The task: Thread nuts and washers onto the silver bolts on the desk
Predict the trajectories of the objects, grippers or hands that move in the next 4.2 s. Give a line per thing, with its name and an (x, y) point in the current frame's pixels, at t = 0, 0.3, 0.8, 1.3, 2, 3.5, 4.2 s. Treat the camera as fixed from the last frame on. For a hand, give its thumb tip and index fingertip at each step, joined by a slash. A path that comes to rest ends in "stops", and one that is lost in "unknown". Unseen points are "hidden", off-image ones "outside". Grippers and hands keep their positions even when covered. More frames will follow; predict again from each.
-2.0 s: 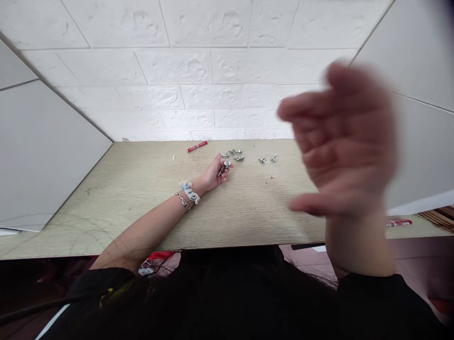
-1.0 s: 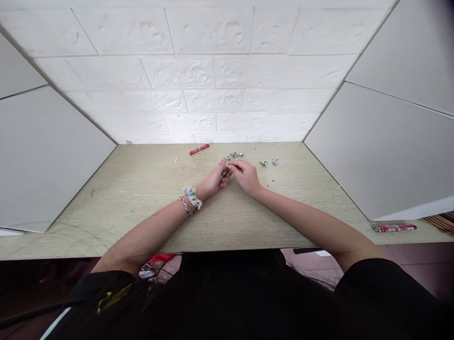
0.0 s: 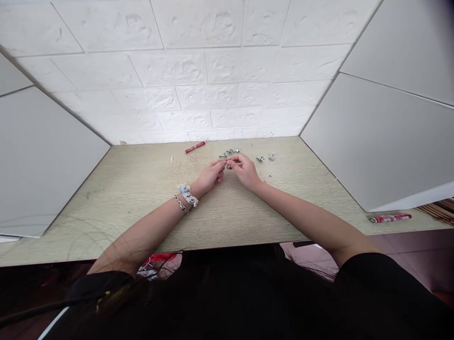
left hand: (227, 163)/(232, 164) (231, 172)/(232, 169) (235, 172)/(224, 177) (235, 171)/(230, 176) (230, 161)/(228, 167) (229, 163)/(231, 163) (230, 164)/(233, 162)
right hand: (227, 161)/(229, 164) (227, 159)/(230, 164) (227, 162)/(230, 166) (226, 162)/(230, 166) (224, 171)/(225, 173) (224, 169)/(221, 172) (223, 167)/(227, 175)

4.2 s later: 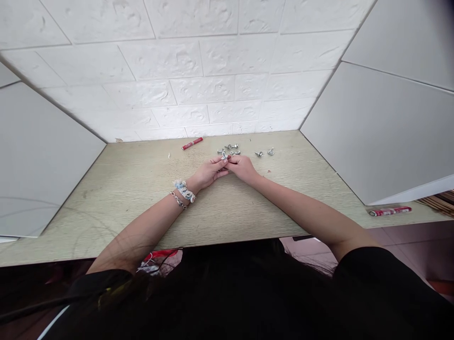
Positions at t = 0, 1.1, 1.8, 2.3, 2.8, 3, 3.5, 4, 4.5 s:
left hand: (228, 160)/(231, 158) (225, 158)/(227, 157) (232, 163)/(229, 170) (230, 161)/(228, 166) (227, 160)/(228, 158) (224, 160)/(227, 157) (224, 157)/(225, 155) (223, 157)/(224, 155) (224, 158)/(227, 157)
right hand: (221, 163)/(225, 171) (229, 155)/(229, 156) (229, 155)/(227, 152) (229, 154)/(226, 153) (227, 157)/(223, 155) (227, 157)/(227, 156) (227, 157)/(228, 155) (226, 159)/(225, 158) (227, 159)/(227, 160)

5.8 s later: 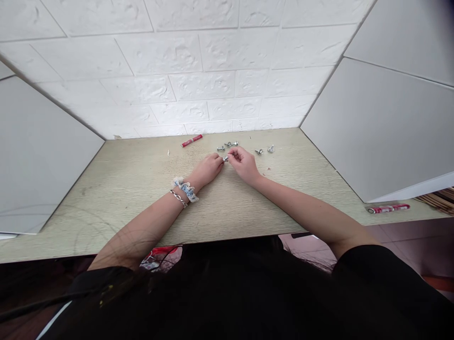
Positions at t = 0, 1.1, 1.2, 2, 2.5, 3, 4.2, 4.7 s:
left hand: (223, 164)/(222, 166) (226, 161)/(221, 147) (226, 160)/(219, 143) (232, 157)/(229, 154) (226, 157)/(226, 149) stops

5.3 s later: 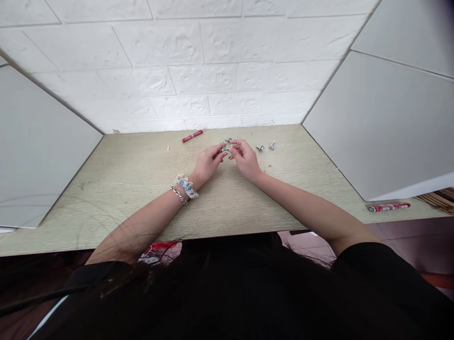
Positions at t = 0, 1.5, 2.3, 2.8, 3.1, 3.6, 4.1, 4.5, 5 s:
right hand: (229, 148)/(229, 144) (227, 150)/(226, 148) (235, 144)/(228, 159) (230, 149)/(227, 150) (228, 152)/(226, 148) (233, 145)/(230, 158) (234, 146)/(229, 154) (232, 147)/(227, 149) (232, 145)/(229, 157)

